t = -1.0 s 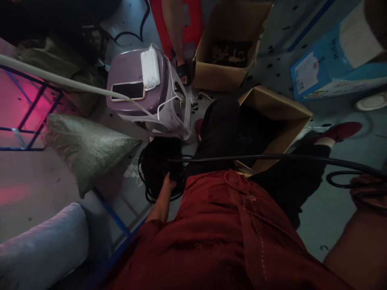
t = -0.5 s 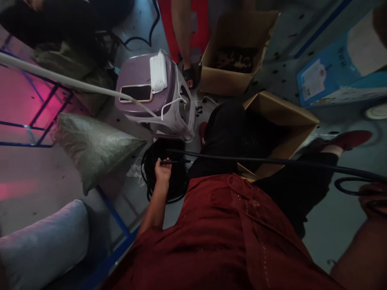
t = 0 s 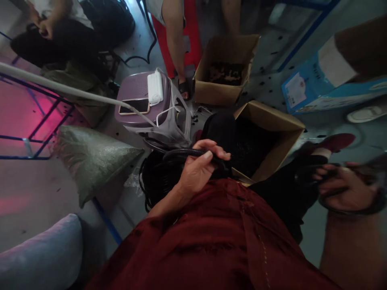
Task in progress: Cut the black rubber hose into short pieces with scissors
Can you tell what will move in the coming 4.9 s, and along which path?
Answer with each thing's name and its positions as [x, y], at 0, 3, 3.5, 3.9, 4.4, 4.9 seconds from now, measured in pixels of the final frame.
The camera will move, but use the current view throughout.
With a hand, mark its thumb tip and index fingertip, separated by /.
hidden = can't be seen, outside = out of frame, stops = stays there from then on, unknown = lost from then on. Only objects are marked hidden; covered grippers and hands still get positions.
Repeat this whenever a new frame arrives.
black rubber hose: [187, 153] [211, 171] [216, 153] [222, 136] [232, 155] [231, 162]
large black-handled scissors: hidden hidden hidden [316, 175] [300, 192] [314, 173]
left hand: [212, 153]/[213, 147] [94, 158]/[100, 162] unknown

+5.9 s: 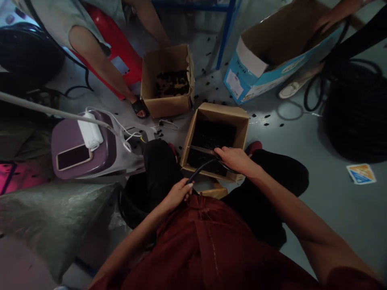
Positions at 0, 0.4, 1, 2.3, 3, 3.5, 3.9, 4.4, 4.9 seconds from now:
black rubber hose: [201, 168] [219, 141] [222, 129] [217, 128] [206, 118] [208, 118] [211, 122] [211, 124] [210, 126]
large black-handled scissors: [213, 153] [216, 136] [242, 122] [227, 116] [221, 127] [219, 131] [219, 133] [218, 135] [218, 137]
left hand: [194, 185]/[195, 185] [220, 145]/[216, 145] [216, 135]/[214, 137] [213, 131]/[217, 130] [209, 120]/[209, 118] [210, 119]/[210, 119] [212, 123]/[211, 123] [211, 126]/[212, 125] [211, 128]/[212, 127]
right hand: [220, 158]/[218, 154] [221, 141]/[219, 138] [237, 129]/[238, 126] [219, 125]/[221, 122] [217, 134]/[218, 130] [215, 136]/[215, 131] [215, 137]/[215, 131] [217, 139]/[216, 137] [219, 142]/[217, 140]

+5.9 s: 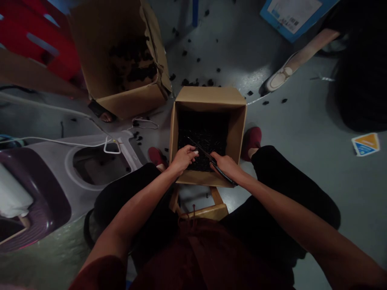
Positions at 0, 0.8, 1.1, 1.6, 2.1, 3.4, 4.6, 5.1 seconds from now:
black rubber hose: [195, 150] [205, 151] [205, 151] [206, 141] [190, 130] [194, 133] [198, 138] [197, 140]
large black-handled scissors: [209, 157] [219, 136] [224, 134] [227, 130] [211, 146] [210, 149] stops
left hand: [198, 153]/[198, 151] [208, 158]/[207, 145] [199, 158]/[205, 150] [200, 147]/[204, 148] [188, 137]/[192, 135] [191, 139]/[194, 136] [197, 143]/[200, 143] [195, 144]/[198, 143]
right hand: [213, 163]/[211, 161] [210, 150]/[213, 141] [214, 144]/[218, 137] [217, 138]/[219, 134] [204, 159]/[208, 149] [204, 161]/[205, 152] [205, 158]/[207, 148] [209, 158]/[209, 155]

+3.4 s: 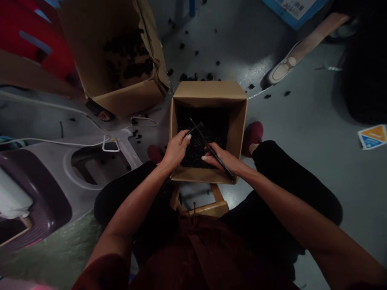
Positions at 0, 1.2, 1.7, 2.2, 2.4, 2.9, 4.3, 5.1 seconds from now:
black rubber hose: [192, 130] [197, 135] [196, 137] [193, 141] [192, 143] [194, 138] [206, 139] [191, 128]
large black-handled scissors: [209, 146] [211, 146] [209, 148] [208, 150] [208, 153] [210, 145] [233, 115] [209, 143]
left hand: [189, 136]/[193, 133] [195, 140]/[198, 141] [193, 141]/[197, 140] [192, 144]/[195, 146] [190, 147]/[192, 146] [192, 142]/[195, 140] [203, 146]/[204, 144] [193, 132]/[192, 132]
right hand: [203, 158]/[204, 149] [204, 155]/[206, 145] [208, 156]/[208, 153] [209, 158]/[208, 156] [208, 160]/[207, 159] [207, 152]/[208, 154] [218, 135]/[223, 122] [201, 155]/[204, 148]

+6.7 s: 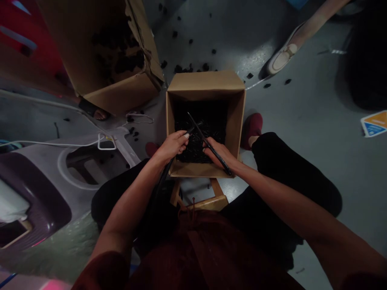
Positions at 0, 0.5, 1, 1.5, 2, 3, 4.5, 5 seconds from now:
black rubber hose: [189, 131] [190, 134] [191, 137] [194, 129] [199, 142] [193, 136] [188, 130] [188, 130]
large black-handled scissors: [206, 141] [206, 143] [208, 140] [218, 122] [220, 121] [221, 118] [208, 139] [207, 140]
left hand: [190, 136]/[191, 138] [190, 138]/[191, 140] [192, 142]/[193, 140] [193, 134]/[195, 131] [201, 141]/[205, 144] [197, 138]/[198, 140] [188, 135]/[193, 132] [186, 135]/[192, 133]
right hand: [206, 150]/[203, 147] [207, 151]/[205, 149] [207, 146]/[206, 146] [207, 131]/[210, 128] [209, 132]/[213, 126] [213, 132]/[215, 124] [203, 151]/[203, 140] [207, 149]/[205, 146]

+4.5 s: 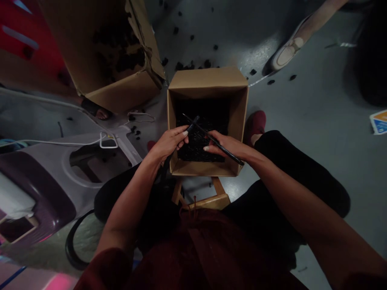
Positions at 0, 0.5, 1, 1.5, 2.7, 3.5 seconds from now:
black rubber hose: [189, 128] [189, 128] [189, 131] [189, 134] [196, 140] [201, 138]
large black-handled scissors: [210, 137] [208, 138] [207, 141] [207, 144] [220, 115] [224, 109]
left hand: [190, 133]/[194, 130] [187, 133]/[194, 131] [188, 135]/[193, 136] [188, 137]/[188, 143] [202, 139]/[207, 139] [204, 125]/[207, 143]
right hand: [205, 150]/[205, 138] [208, 147]/[206, 144] [209, 149]/[206, 147] [209, 151]/[207, 150] [210, 135]/[212, 122] [212, 136]/[212, 118]

